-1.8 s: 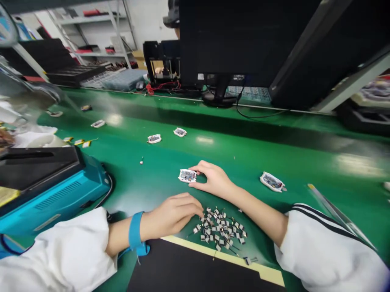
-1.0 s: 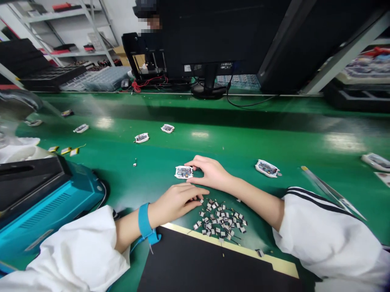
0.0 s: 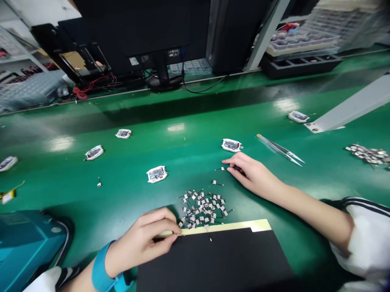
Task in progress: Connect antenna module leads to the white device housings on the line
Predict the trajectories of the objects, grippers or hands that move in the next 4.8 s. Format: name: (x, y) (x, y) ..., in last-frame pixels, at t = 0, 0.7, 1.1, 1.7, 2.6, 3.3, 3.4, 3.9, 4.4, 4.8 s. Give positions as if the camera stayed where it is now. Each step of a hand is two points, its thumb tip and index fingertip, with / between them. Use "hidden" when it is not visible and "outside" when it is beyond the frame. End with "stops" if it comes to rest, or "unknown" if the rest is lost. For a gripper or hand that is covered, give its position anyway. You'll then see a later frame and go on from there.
white device housing: (157, 174) (153, 178) (151, 180) (152, 179) (153, 178) (153, 179) (153, 179) (151, 180) (151, 180) (147, 180)
black plastic pry tool: (238, 170) hidden hidden hidden hidden hidden hidden hidden (156, 176) (156, 176)
small antenna module with lead: (180, 234) (149, 177) (147, 179) (150, 179) (151, 178) (151, 178) (151, 179) hidden hidden hidden
left hand: (172, 233)/(181, 234) (147, 184)/(153, 180) (147, 185)/(152, 181) (149, 185)/(154, 181) (150, 185)/(155, 181) (151, 185)/(156, 182) (152, 185)/(156, 182) (151, 185)/(156, 184) (149, 184)/(155, 188) (149, 185)/(151, 193)
right hand: (229, 171)/(221, 166) (153, 171)/(152, 175) (157, 186)/(155, 174) (157, 187)/(155, 174) (157, 186)/(156, 173) (157, 186)/(156, 173) (157, 187)/(156, 173) (173, 169)/(168, 164) (154, 182)/(155, 180) (153, 181)/(157, 182)

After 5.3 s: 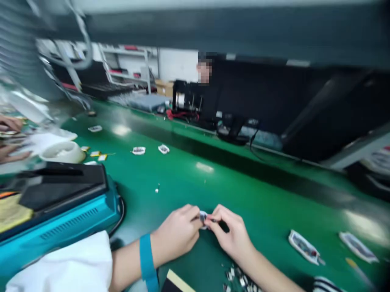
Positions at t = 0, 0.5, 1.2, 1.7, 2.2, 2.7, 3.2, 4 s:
white device housing: (204, 220) (205, 234) (207, 229) (210, 235) (211, 234) (210, 231) (210, 232) (206, 235)
left hand: (198, 223)/(203, 225) (194, 230)/(208, 204) (201, 234)/(208, 204) (201, 241)/(209, 206) (204, 239)/(208, 207) stops
right hand: (207, 215)/(213, 226) (208, 222)/(207, 222) (210, 223)/(208, 222) (205, 226)/(209, 226) (209, 223)/(206, 221) (204, 218)/(205, 222) (212, 227)/(203, 218) (200, 219)/(202, 221)

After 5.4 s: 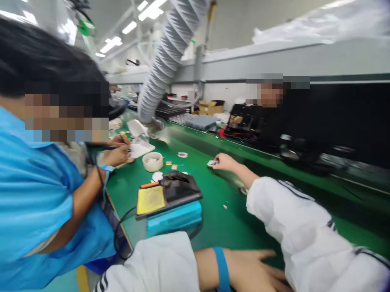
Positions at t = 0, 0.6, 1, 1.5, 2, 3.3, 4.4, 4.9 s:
white device housing: (213, 163) (327, 281) (327, 275) (327, 276) (325, 274) (332, 274) (323, 272) (320, 272)
small antenna module with lead: hidden hidden hidden outside (289, 276) hidden (299, 262) (299, 263)
left hand: outside outside outside outside (295, 287)/(292, 284) (304, 273)/(305, 278) (304, 274)/(302, 271) (301, 274)/(305, 272)
right hand: (212, 164)/(213, 162) (308, 286)/(294, 255) (308, 283)/(290, 255) (307, 277)/(290, 253) (306, 269)/(289, 252) (308, 286)/(288, 253) (306, 285)/(291, 256) (307, 284)/(294, 260)

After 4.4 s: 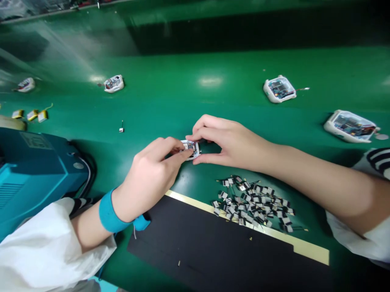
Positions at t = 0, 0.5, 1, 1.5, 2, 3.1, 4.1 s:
black plastic pry tool: hidden hidden hidden hidden hidden (224, 138) (201, 146)
left hand: (186, 157)/(192, 152) (186, 158)/(194, 152) (188, 159)/(194, 156) (190, 159)/(192, 153) (190, 157)/(193, 154) (188, 160)/(189, 156) (182, 158)/(186, 158)
right hand: (194, 163)/(188, 142) (194, 162)/(191, 144) (194, 162)/(192, 144) (195, 163)/(192, 144) (196, 163)/(193, 144) (215, 145)/(204, 139) (194, 151)/(205, 159)

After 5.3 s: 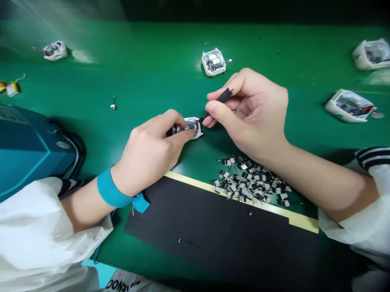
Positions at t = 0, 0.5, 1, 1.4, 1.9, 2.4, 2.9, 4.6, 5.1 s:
black plastic pry tool: (218, 103) (212, 106) (211, 106) (211, 106) (214, 107) (214, 107) (214, 106) (207, 122) hidden
left hand: (190, 134)/(194, 135) (185, 135)/(195, 135) (184, 135)/(199, 134) (185, 134)/(199, 133) (190, 134)/(199, 129) (190, 137)/(198, 131) (193, 138)/(199, 132) (191, 136)/(189, 136) (183, 137)/(188, 142)
right hand: (206, 105)/(224, 109) (200, 109)/(220, 111) (200, 110)/(218, 111) (200, 109)/(219, 110) (204, 107)/(220, 110) (203, 107)/(220, 111) (203, 107)/(219, 110) (198, 126)/(209, 131) unknown

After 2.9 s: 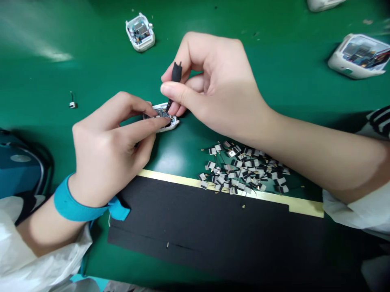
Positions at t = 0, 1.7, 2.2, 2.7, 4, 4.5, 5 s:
white device housing: (164, 118) (155, 119) (162, 121) (153, 126) (162, 134) (160, 129) (160, 130)
black plastic pry tool: (174, 83) (169, 106) hidden hidden hidden hidden hidden
left hand: (160, 130)/(171, 121) (156, 127)/(162, 127) (147, 130)/(164, 135) (164, 140)/(155, 117) (176, 151)/(161, 91) (171, 146)/(148, 91) (170, 145)/(149, 100)
right hand: (160, 86)/(182, 87) (158, 113)/(176, 118) unknown

